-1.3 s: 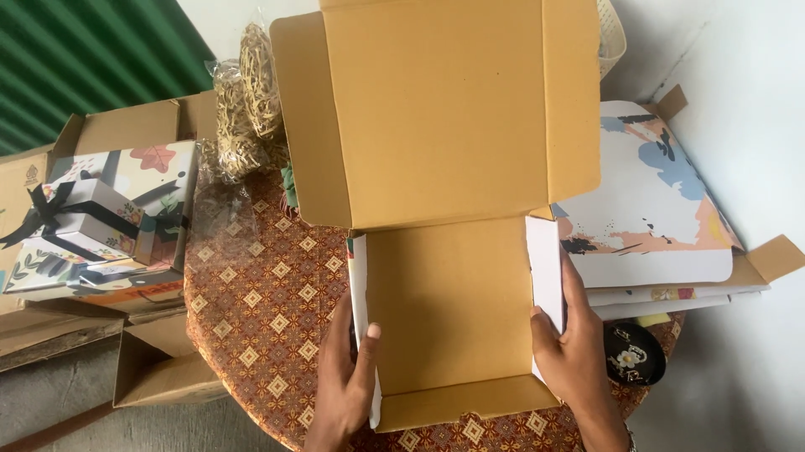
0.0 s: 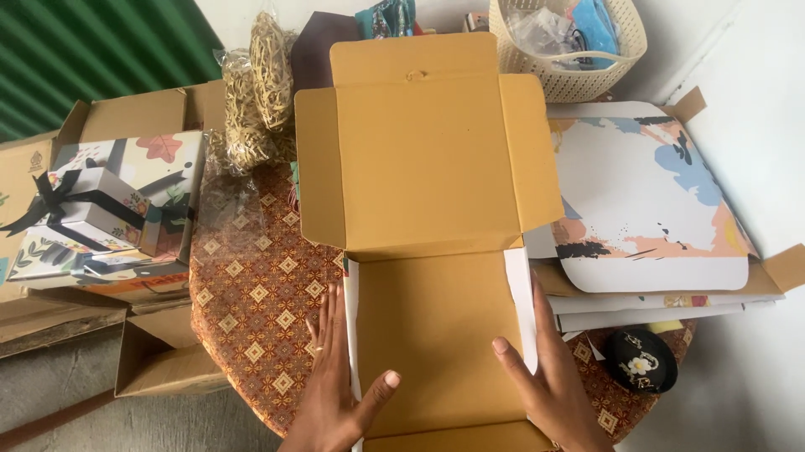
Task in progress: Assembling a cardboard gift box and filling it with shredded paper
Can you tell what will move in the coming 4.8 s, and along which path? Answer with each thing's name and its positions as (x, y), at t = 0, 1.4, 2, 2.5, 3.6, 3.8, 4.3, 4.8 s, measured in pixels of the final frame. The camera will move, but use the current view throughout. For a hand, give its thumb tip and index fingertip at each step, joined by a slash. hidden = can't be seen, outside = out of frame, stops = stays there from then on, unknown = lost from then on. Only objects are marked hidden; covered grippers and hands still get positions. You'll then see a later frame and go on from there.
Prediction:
open cardboard gift box: (434, 261) (405, 267) stops
clear plastic bag: (272, 69) (272, 69) (263, 63) (240, 54) (199, 142) (196, 150) (177, 130) (369, 187)
bunch of tan shredded paper: (272, 73) (272, 73) (263, 65) (241, 58) (200, 147) (196, 153) (178, 135) (359, 195)
left hand: (396, 372)/(341, 287) (288, 164)/(287, 157) (297, 100)/(232, 74) (237, 89)/(235, 84) (217, 187)/(199, 165) (242, 183)/(195, 171) (184, 175)/(161, 151) (303, 250)/(311, 225)
right hand: (498, 339)/(529, 272) (525, 339)/(507, 328) (510, 336)/(496, 338) (508, 337)/(495, 336) (504, 343)/(494, 342) (505, 344)/(495, 343) (505, 343)/(494, 344) (507, 338)/(494, 336)

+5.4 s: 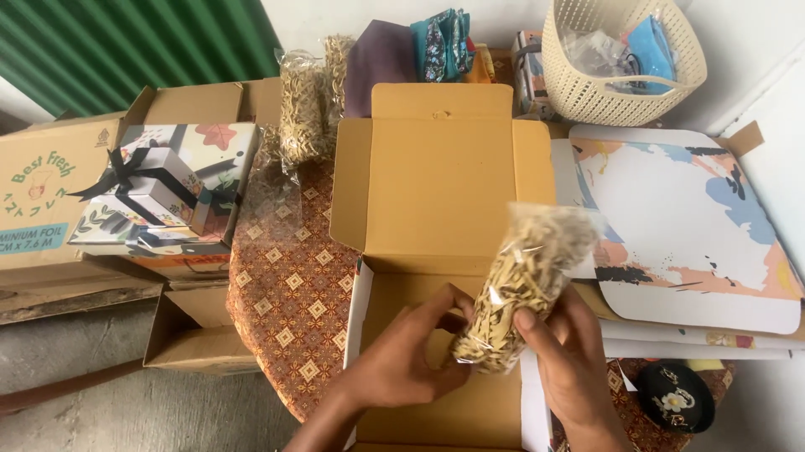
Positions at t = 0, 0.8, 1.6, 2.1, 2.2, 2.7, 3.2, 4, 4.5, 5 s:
clear plastic bag: (522, 289) (483, 322) (483, 331) (489, 348) (488, 348) (470, 353) (463, 356) (481, 291) (537, 285) (552, 296)
bunch of tan shredded paper: (518, 294) (483, 322) (483, 331) (488, 352) (488, 352) (472, 356) (463, 359) (481, 291) (537, 285) (554, 296)
left hand: (467, 370)/(472, 327) (486, 356)/(466, 333) (438, 295)/(419, 234) (434, 291)/(433, 287) (431, 294)/(431, 291) (376, 275)/(392, 269) (400, 288)/(415, 270) (366, 274)/(375, 263) (431, 307)/(418, 274) (452, 330)/(448, 334)
right hand: (518, 320)/(518, 282) (471, 329)/(480, 306) (488, 325)/(491, 337) (491, 336)/(490, 349) (488, 333)/(474, 337) (471, 353)/(482, 350) (467, 363)/(464, 342) (558, 331)/(569, 263) (633, 306)/(628, 277) (543, 330)/(597, 261)

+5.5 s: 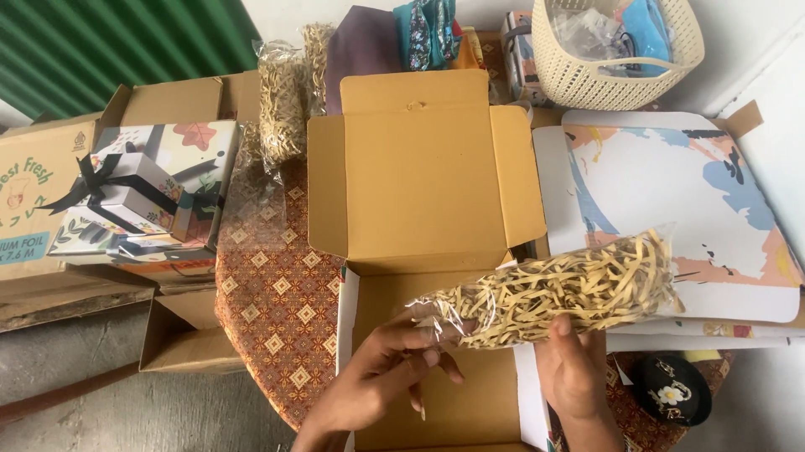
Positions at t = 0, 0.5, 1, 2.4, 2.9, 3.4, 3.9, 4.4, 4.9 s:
clear plastic bag: (547, 293) (558, 290) (563, 297) (669, 320) (629, 277) (642, 270) (692, 182) (710, 44) (629, 28)
bunch of tan shredded paper: (553, 293) (543, 293) (521, 304) (447, 327) (461, 323) (456, 335) (447, 328) (447, 324) (453, 319)
left hand: (439, 357)/(467, 351) (410, 311)/(435, 320) (391, 312)/(387, 345) (409, 347)/(383, 301) (447, 373)/(451, 311) (449, 346)/(431, 337) (445, 377)/(455, 335) (479, 409)/(453, 325) (445, 371)/(437, 361)
right hand: (558, 332)/(578, 369) (600, 307)/(576, 304) (622, 307)/(621, 254) (747, 362)/(725, 300) (566, 322)/(605, 280) (604, 280)/(618, 263) (693, 162)/(765, 132) (734, 17)/outside (671, 20)/outside

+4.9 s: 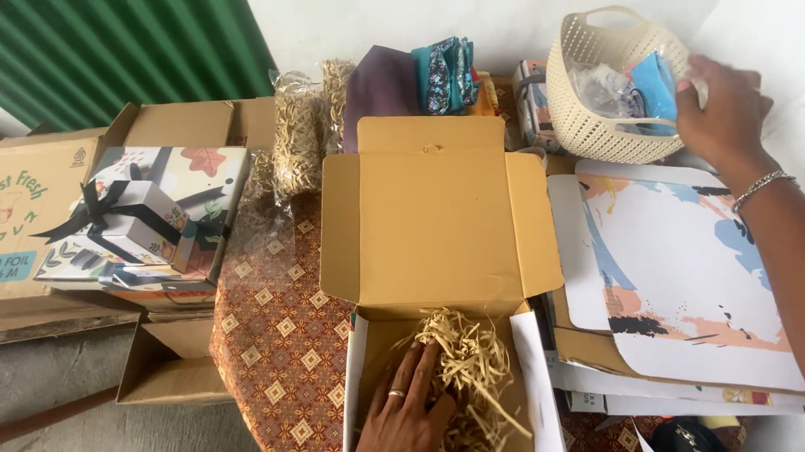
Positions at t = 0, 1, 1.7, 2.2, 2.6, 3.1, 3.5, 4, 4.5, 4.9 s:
bunch of tan shredded paper: (463, 370) (460, 388) (470, 410) (457, 396) (453, 396) (455, 413) (446, 400) (444, 403) (450, 412) (447, 411)
left hand: (454, 429)/(445, 417) (435, 435)/(439, 375) (453, 449)/(451, 405) outside outside outside/(434, 416) outside outside/(427, 448) outside outside
right hand: (685, 85)/(687, 57) (522, 376)/(501, 348) outside outside/(495, 438) outside outside outside/(491, 425) outside/(500, 451) outside outside/(452, 447)

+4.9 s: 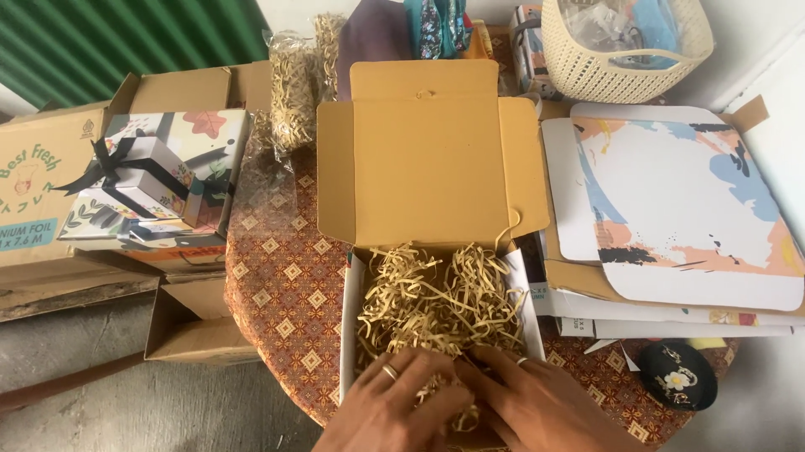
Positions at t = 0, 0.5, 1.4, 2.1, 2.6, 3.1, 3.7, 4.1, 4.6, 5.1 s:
left hand: (475, 423)/(468, 395) (465, 426)/(448, 405) (439, 429)/(425, 369) (437, 413)/(410, 378) (433, 394)/(430, 333) (415, 385)/(415, 335) (465, 441)/(461, 426) (438, 398)/(420, 405) (410, 343)/(415, 346) (434, 336)/(424, 305)
right hand: (457, 426)/(449, 364) (486, 402)/(467, 366) (480, 409)/(457, 389) (464, 409)/(468, 365) (469, 413)/(456, 374) (478, 413)/(461, 371) (516, 419)/(494, 408) (516, 412)/(501, 415) (473, 365)/(470, 350) (452, 318)/(423, 292)

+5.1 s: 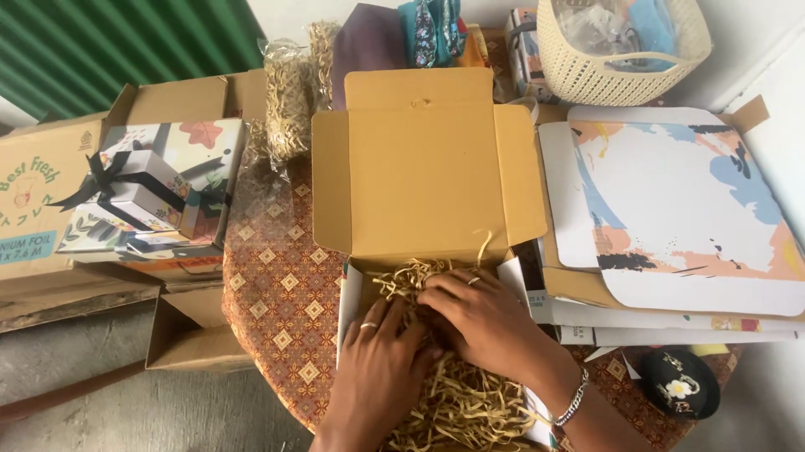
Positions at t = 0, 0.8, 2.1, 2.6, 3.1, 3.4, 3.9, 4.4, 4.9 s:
bunch of tan shredded paper: (447, 355) (451, 348) (461, 341) (458, 343) (456, 345) (456, 342) stops
left hand: (433, 349)/(422, 317) (433, 346)/(421, 320) (430, 339)/(420, 293) (430, 288)/(420, 287) (446, 329)/(444, 275) (399, 290)/(439, 261) (429, 307)/(429, 292) (422, 313)/(419, 294) (424, 375)/(419, 373)
right hand: (451, 330)/(421, 304) (457, 323)/(428, 315) (498, 294)/(484, 282) (494, 293)/(479, 273) (480, 332)/(464, 282) (483, 298)/(474, 277) (446, 334)/(433, 295) (459, 319)/(456, 293) (454, 371)/(457, 362)

